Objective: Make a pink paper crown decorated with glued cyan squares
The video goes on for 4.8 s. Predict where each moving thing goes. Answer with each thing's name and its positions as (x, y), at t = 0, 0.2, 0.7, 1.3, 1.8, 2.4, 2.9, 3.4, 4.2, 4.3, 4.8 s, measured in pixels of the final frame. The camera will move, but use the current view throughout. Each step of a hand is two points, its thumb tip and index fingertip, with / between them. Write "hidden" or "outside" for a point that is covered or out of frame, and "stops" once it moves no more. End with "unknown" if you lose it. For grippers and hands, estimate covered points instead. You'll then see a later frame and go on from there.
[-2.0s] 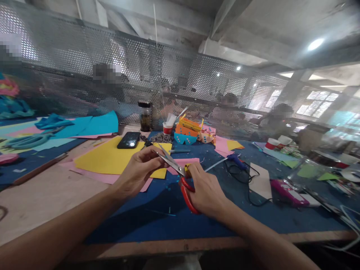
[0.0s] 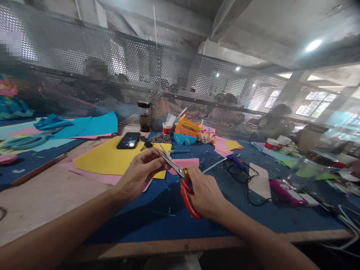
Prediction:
red and yellow scissors: (184, 178) (185, 179) (184, 179) (184, 179) (184, 179) (184, 180) (185, 178) (201, 159) (211, 156) (211, 157) (217, 159)
left hand: (167, 159)/(165, 158) (167, 159)/(164, 158) (167, 159)/(164, 158) (167, 159)/(165, 159) (168, 160)/(165, 159) (168, 159)/(166, 159) (168, 160)/(165, 162) (171, 162)/(169, 164) (176, 169)/(175, 170) (176, 170)/(175, 170) (177, 175)/(177, 174)
right hand: (185, 186)/(187, 181) (186, 186)/(187, 182) (187, 187)/(187, 182) (186, 187)/(187, 181) (186, 187)/(187, 183) (188, 187)/(187, 184) (189, 185)/(188, 184) (197, 162)/(205, 164) (211, 159)/(214, 155) (211, 159)/(214, 156) (185, 164)/(181, 163)

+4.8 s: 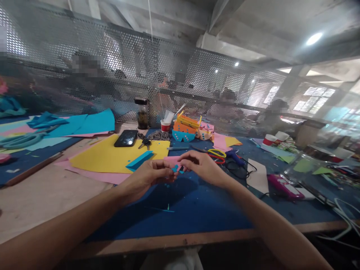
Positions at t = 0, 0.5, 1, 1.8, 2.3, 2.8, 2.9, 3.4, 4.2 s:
pink paper crown: (174, 160) (174, 160) (174, 160) (174, 160) (174, 160) (182, 164) (183, 164) (184, 164) (180, 163)
bunch of small cyan paper squares: (176, 169) (175, 173) (176, 173) (176, 181) stops
left hand: (176, 172)/(175, 171) (176, 174)/(178, 172) (176, 175)/(176, 174) (175, 169)/(174, 174) (175, 175)/(175, 175) (176, 171)/(175, 173) (176, 170)/(176, 172) (175, 169)/(177, 167) (163, 158)/(165, 151)
right hand: (183, 160)/(179, 160) (178, 167)/(178, 168) (180, 169)/(180, 173) (183, 172)/(180, 175) (184, 169)/(181, 168) (189, 160)/(187, 161) (191, 158)/(189, 159) (195, 154)/(194, 154) (198, 152)/(195, 152)

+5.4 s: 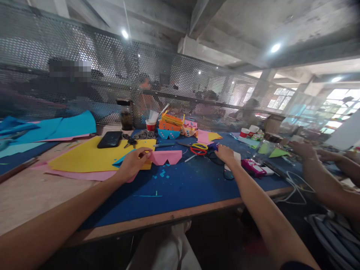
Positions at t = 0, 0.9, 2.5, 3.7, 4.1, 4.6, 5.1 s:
red and yellow scissors: (197, 149) (197, 149) (214, 144) (212, 148) (212, 149) (201, 141) (201, 141)
blue hot glue gun: (215, 148) (225, 139) (226, 138) (249, 130) (237, 130) (212, 125) (193, 136)
left hand: (151, 153)/(153, 152) (151, 154)/(152, 153) (211, 152)/(211, 147) (205, 153)/(205, 148) (202, 150)/(204, 150) (158, 149)/(155, 145) (158, 154)/(155, 155)
right hand: (216, 151)/(219, 148) (228, 143)/(231, 139) (227, 144)/(231, 139) (249, 134)/(255, 132) (234, 132)/(233, 135) (207, 132)/(208, 134) (188, 145)/(187, 145)

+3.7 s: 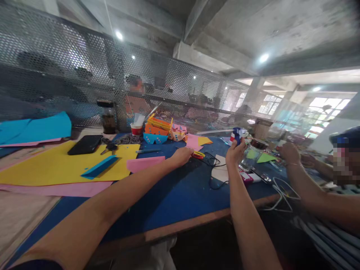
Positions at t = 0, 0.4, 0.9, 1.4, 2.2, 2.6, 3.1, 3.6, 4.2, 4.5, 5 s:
red and yellow scissors: (197, 154) (196, 156) (179, 150) stops
pink paper crown: (145, 164) (145, 164) (149, 165) (150, 164) (151, 171) (149, 170) (140, 161) stops
blue hot glue gun: (236, 136) (223, 136) (197, 132) (178, 145) (174, 149) (175, 148) (164, 163) (162, 166) stops
left hand: (193, 159)/(193, 154) (189, 156)/(191, 157) (138, 156)/(137, 152) (138, 162)/(136, 162) (143, 165)/(140, 168) (143, 164)/(140, 167) (134, 157)/(132, 160) stops
right hand: (237, 140)/(242, 138) (221, 137)/(221, 141) (191, 138)/(193, 140) (170, 152)/(171, 152) (163, 158)/(165, 160) (166, 156)/(166, 154) (156, 174)/(160, 172) (155, 176)/(163, 177) (154, 176)/(166, 178) stops

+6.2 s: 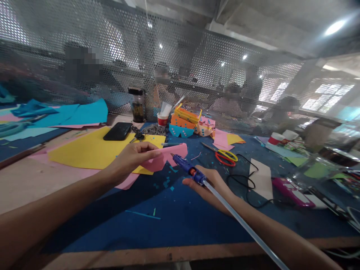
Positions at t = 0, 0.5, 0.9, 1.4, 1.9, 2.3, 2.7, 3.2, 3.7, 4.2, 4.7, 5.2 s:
pink paper crown: (166, 156) (165, 157) (163, 151) (161, 149) (161, 147) (161, 148) (162, 148) (161, 149) (162, 153) (164, 157) (165, 160) (166, 161)
blue hot glue gun: (190, 169) (199, 160) (198, 161) (194, 173) (190, 178) (188, 180) (186, 181) (189, 178) (194, 169) (199, 160) (197, 163) (196, 163)
single small cyan paper square: hidden hidden hidden hidden hidden hidden hidden hidden (168, 166) (172, 155) stops
left hand: (163, 152)/(159, 156) (161, 152)/(158, 156) (158, 148)/(155, 151) (155, 146)/(153, 148) (155, 146)/(152, 148) (155, 145)/(153, 149) (157, 146)/(153, 149) (156, 146)/(154, 148) (159, 150)/(155, 152) (161, 154)/(158, 156) (163, 155)/(160, 158) (163, 157)/(160, 159)
right hand: (183, 181)/(198, 184) (190, 173)/(188, 169) (192, 174)/(191, 171) (197, 187)/(197, 188) (192, 192)/(192, 191) (188, 192)/(196, 192) (188, 193)/(196, 192) (189, 191)/(193, 189) (192, 182)/(192, 181) (194, 173)/(193, 170) stops

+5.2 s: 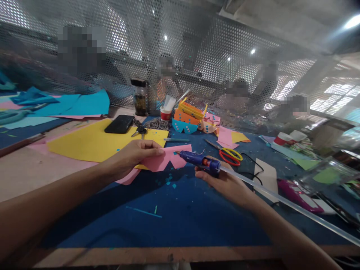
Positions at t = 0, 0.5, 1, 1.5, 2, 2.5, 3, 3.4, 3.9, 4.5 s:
left hand: (166, 152)/(163, 155) (166, 153)/(162, 155) (166, 151)/(162, 154) (166, 151)/(162, 153) (164, 148)/(161, 150) stops
right hand: (197, 173)/(197, 167) (196, 175)/(198, 171) (198, 175)/(198, 170) (197, 176)/(198, 173) (197, 174)/(198, 171) (197, 175)/(201, 175) (197, 174)/(206, 179) stops

